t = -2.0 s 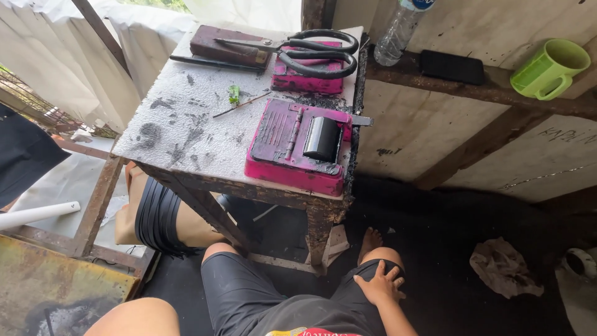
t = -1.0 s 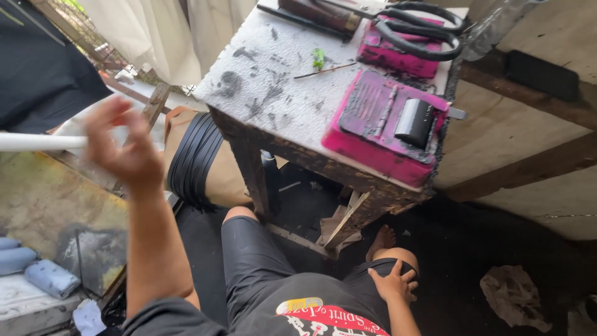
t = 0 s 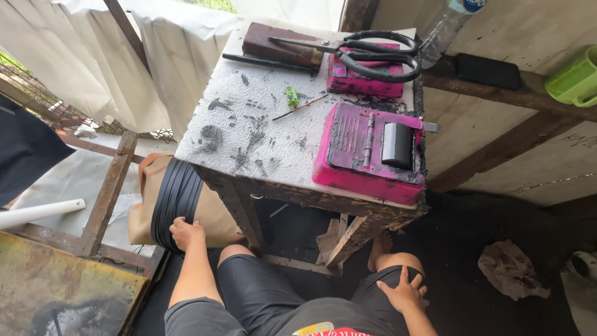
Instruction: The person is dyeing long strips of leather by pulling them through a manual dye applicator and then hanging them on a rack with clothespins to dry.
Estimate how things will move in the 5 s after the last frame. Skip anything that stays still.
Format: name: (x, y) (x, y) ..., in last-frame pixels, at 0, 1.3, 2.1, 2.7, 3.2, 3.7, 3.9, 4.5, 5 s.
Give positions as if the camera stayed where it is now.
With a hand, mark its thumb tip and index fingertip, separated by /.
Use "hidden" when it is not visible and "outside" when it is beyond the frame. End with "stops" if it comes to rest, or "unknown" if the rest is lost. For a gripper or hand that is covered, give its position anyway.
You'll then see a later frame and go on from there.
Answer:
long black leather strip: hidden (202, 206) (228, 237) (249, 253) (261, 253) (276, 253) (264, 252) (267, 260) (288, 277)
left hand: (195, 221)/(183, 219) (204, 224)/(194, 225) (237, 262)/(240, 244) (236, 251)/(242, 239) (215, 244)/(224, 232) (180, 244)/(188, 228) (173, 244)/(181, 230) (169, 251)/(179, 244) (71, 310)/(84, 298)
right hand: (378, 281)/(406, 267) (378, 281)/(406, 267) (325, 308)/(314, 290) (381, 305)/(371, 296) (437, 316)/(426, 302) (457, 288)/(449, 272) (464, 283)/(454, 267) (459, 276)/(454, 263) (491, 242)/(488, 229)

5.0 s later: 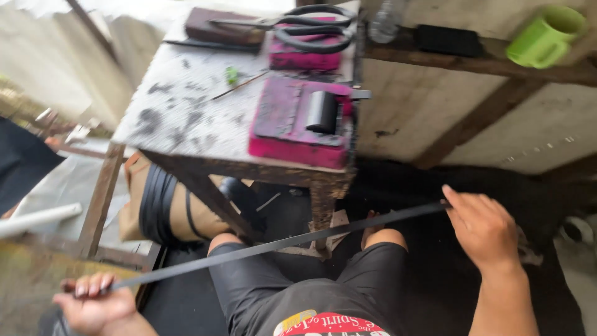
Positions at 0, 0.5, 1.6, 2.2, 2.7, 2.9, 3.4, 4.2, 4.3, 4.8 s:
long black leather strip: (257, 250) (305, 250) (366, 231) (198, 186) (148, 82) (163, 80) (248, 93) (263, 103) (271, 103) (325, 109)
left hand: (55, 296)/(67, 285) (204, 265)/(211, 257) (335, 244)/(342, 228) (163, 195)/(165, 181) (131, 86)/(128, 75) (146, 84)/(150, 61) (217, 92)/(219, 86) (235, 99)/(234, 92) (245, 99)/(245, 93) (303, 106)/(301, 104)
right hand: (451, 202)/(446, 189) (439, 198)/(427, 186) (413, 225)/(405, 211) (403, 174)/(399, 167) (359, 114)/(353, 108) (350, 102)/(338, 99) (333, 102)/(319, 98) (349, 109)/(335, 108) (360, 109)/(346, 108) (416, 116)/(407, 119)

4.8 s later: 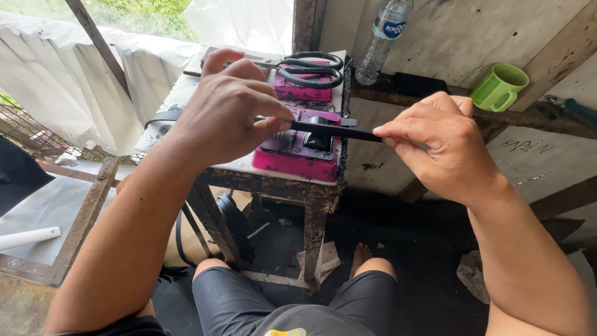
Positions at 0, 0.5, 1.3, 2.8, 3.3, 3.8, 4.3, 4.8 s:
long black leather strip: (312, 128) (347, 131) (280, 123) (338, 125) (286, 121) (279, 125) (331, 131) (358, 132)
left hand: (294, 124)/(293, 124) (322, 126)/(319, 126) (255, 125)/(262, 119) (325, 124)/(320, 122) (258, 122)/(259, 116) (247, 121)/(245, 116) (300, 126)/(298, 127) (327, 125)/(325, 123)
right hand: (386, 137)/(378, 138) (413, 139)/(407, 137) (344, 120)/(329, 123) (378, 131)/(372, 126) (362, 117)/(342, 123) (362, 125)/(337, 131) (407, 132)/(389, 136) (418, 135)/(407, 132)

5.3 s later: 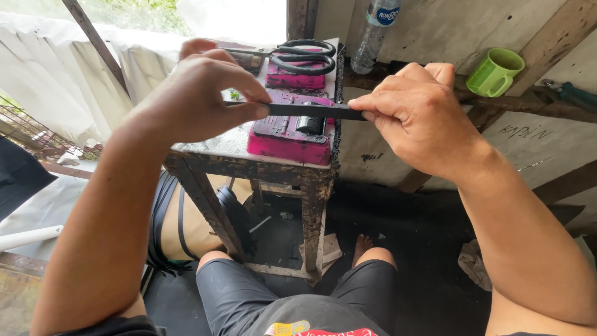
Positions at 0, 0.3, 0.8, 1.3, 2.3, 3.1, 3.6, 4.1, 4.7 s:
long black leather strip: (298, 110) (276, 109) (321, 117) (348, 113) (276, 107) (329, 116) (361, 118) (360, 114) (314, 110)
left hand: (269, 113)/(269, 109) (240, 109)/(242, 104) (289, 113)/(287, 114) (309, 104)/(308, 103) (226, 106)/(226, 100) (284, 109)/(282, 111) (311, 111)/(310, 109) (318, 105)/(319, 102) (270, 111)/(273, 107)
right hand: (367, 107)/(351, 111) (355, 111)/(336, 114) (398, 115)/(380, 120) (421, 123)/(404, 118) (357, 112)/(341, 110) (406, 120)/(391, 121) (431, 129)/(416, 122) (427, 113)/(396, 111) (372, 115)/(354, 111)

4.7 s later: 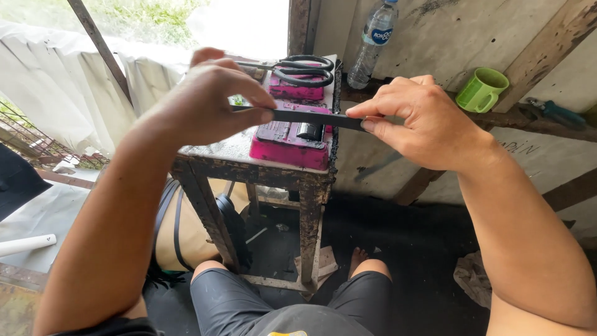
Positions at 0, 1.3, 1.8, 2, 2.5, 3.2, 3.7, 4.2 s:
long black leather strip: (312, 118) (337, 127) (349, 122) (349, 119) (335, 122) (294, 121) (337, 127) (360, 129)
left hand: (271, 118)/(274, 114) (289, 119)/(286, 121) (295, 106)/(295, 110) (297, 105)/(297, 111) (303, 113)/(304, 114) (245, 116)/(244, 115) (291, 122)/(289, 123) (312, 123)/(311, 121)
right hand: (367, 123)/(350, 119) (406, 135)/(391, 134) (416, 131)/(399, 127) (414, 125)/(395, 128) (378, 124)/(358, 116) (357, 126)/(338, 129) (399, 131)/(382, 133) (415, 137)/(402, 130)

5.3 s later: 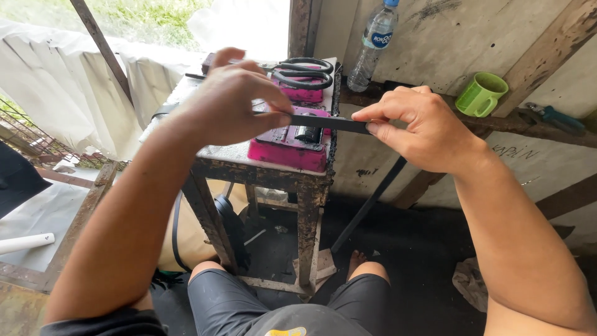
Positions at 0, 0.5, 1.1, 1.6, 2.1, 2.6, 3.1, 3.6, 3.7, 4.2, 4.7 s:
long black leather strip: (328, 123) (286, 118) (322, 126) (358, 130) (375, 128) (369, 129) (332, 123) (308, 124) (311, 125) (358, 130) (373, 132)
left hand: (288, 122)/(289, 118) (226, 111)/(226, 111) (268, 118)/(264, 121) (304, 123)/(301, 124) (318, 118)/(315, 117) (327, 120)/(324, 118) (274, 121)/(274, 120) (248, 119)/(247, 119) (254, 122)/(250, 121) (297, 124)/(296, 123) (312, 121)/(310, 121)
right hand: (372, 126)/(355, 121) (345, 123)/(329, 121) (381, 129)/(366, 130) (412, 134)/(400, 135) (428, 131)/(407, 132) (388, 121)/(363, 122) (371, 125)/(353, 120) (356, 128)/(335, 128) (360, 127)/(340, 128) (401, 133)/(383, 133) (413, 134)/(398, 129)

